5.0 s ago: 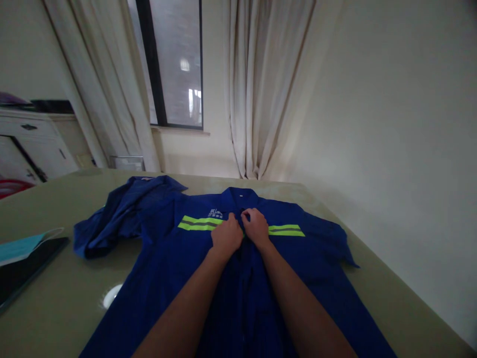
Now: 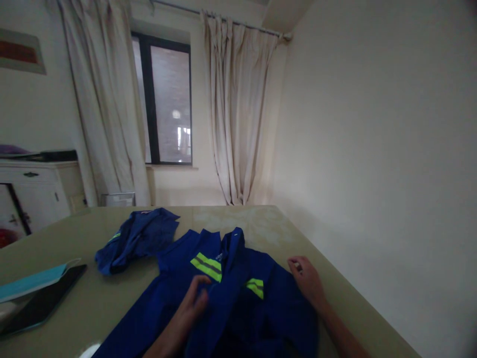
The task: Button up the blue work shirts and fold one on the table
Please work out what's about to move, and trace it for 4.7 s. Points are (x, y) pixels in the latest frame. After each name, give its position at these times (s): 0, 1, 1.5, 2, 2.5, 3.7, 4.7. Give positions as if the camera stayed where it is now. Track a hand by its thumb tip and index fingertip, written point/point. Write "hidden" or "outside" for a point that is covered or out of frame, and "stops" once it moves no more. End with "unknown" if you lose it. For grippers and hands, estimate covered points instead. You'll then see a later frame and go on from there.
blue work shirt with neon stripes: (227, 303) (169, 263) (144, 245) (144, 245) (145, 244) (224, 271) (228, 301)
right hand: (287, 263)/(285, 265) (295, 265)/(295, 269) (225, 276)/(226, 281) (225, 283)/(230, 290) (227, 285)/(231, 293) (256, 248)/(257, 241) (265, 245)/(263, 246)

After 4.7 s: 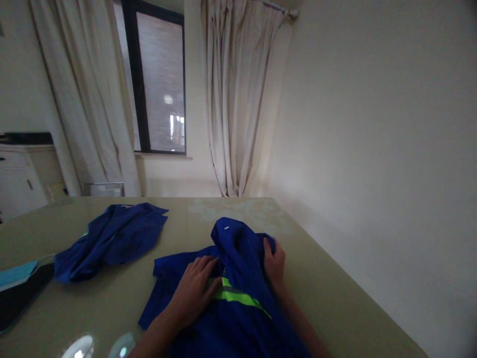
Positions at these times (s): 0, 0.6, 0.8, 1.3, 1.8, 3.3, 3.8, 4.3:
blue work shirt with neon stripes: (227, 298) (222, 306) (232, 301) (240, 298) (238, 311) (217, 259) (217, 242) (219, 294)
left hand: (219, 278)/(222, 261) (227, 293)/(227, 264) (210, 271)/(210, 273) (226, 272)/(221, 242) (235, 293)/(236, 253) (185, 239)/(184, 239) (206, 273)/(217, 265) (158, 276)/(176, 274)
right hand: (266, 238)/(263, 239) (238, 274)/(242, 271) (267, 256)/(268, 260) (285, 239)/(282, 241) (266, 268)/(264, 244) (270, 231)/(268, 232) (248, 269)/(239, 262) (304, 252)/(306, 268)

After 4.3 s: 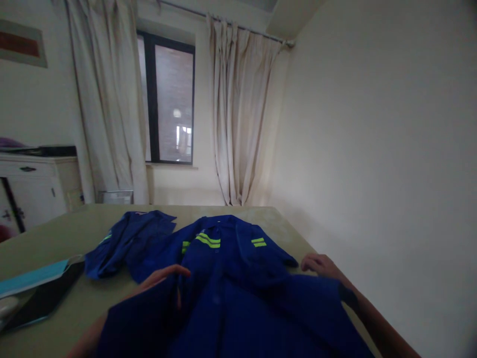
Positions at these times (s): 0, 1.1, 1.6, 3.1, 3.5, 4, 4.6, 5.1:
blue work shirt with neon stripes: (224, 288) (227, 259) (222, 290) (225, 284) (230, 283) (230, 281) (230, 275) (226, 266)
left hand: (174, 271)/(187, 273) (217, 258)/(213, 266) (209, 288)/(204, 301) (211, 256)/(211, 245) (207, 251)/(208, 247) (207, 251)/(207, 247) (209, 252)/(208, 247) (214, 246)/(214, 251)
right hand: (300, 257)/(302, 271) (241, 251)/(244, 245) (256, 251)/(254, 269) (281, 270)/(280, 260) (291, 246)/(291, 245) (285, 241)/(281, 235) (284, 255)/(284, 242) (237, 258)/(239, 246)

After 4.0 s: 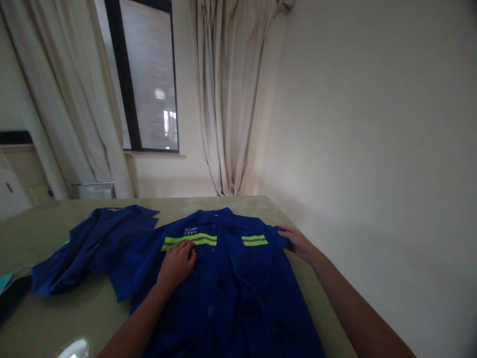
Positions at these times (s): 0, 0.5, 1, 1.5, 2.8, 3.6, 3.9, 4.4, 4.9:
blue work shirt with neon stripes: (220, 280) (220, 274) (215, 265) (219, 275) (215, 246) (212, 255) stops
left hand: (193, 250)/(194, 245) (195, 251)/(196, 244) (201, 245)/(201, 250) (158, 319)/(146, 341) (220, 270)/(218, 255) (225, 330)/(230, 306) (218, 284)/(219, 295) (212, 285)/(214, 285) (214, 289)/(215, 290)
right hand: (278, 234)/(275, 227) (278, 249)/(278, 235) (228, 256)/(230, 242) (245, 238)/(241, 239) (254, 261)/(262, 253) (222, 271)/(221, 278) (222, 272)/(223, 275) (220, 276)/(219, 277) (222, 283)/(213, 285)

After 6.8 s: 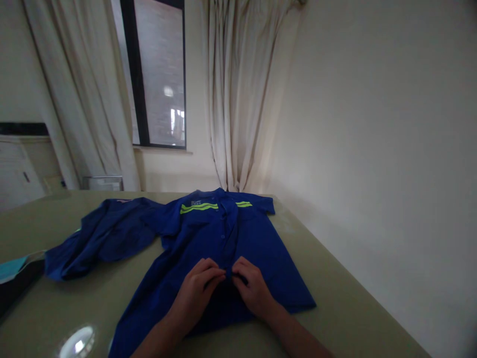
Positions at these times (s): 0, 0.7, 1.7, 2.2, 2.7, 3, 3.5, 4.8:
left hand: (223, 276)/(228, 277) (223, 279)/(225, 277) (223, 282)/(223, 282) (222, 288)/(227, 282) (220, 277)/(219, 278) (223, 282)/(222, 276) (219, 274)/(222, 276) (222, 280)/(223, 281)

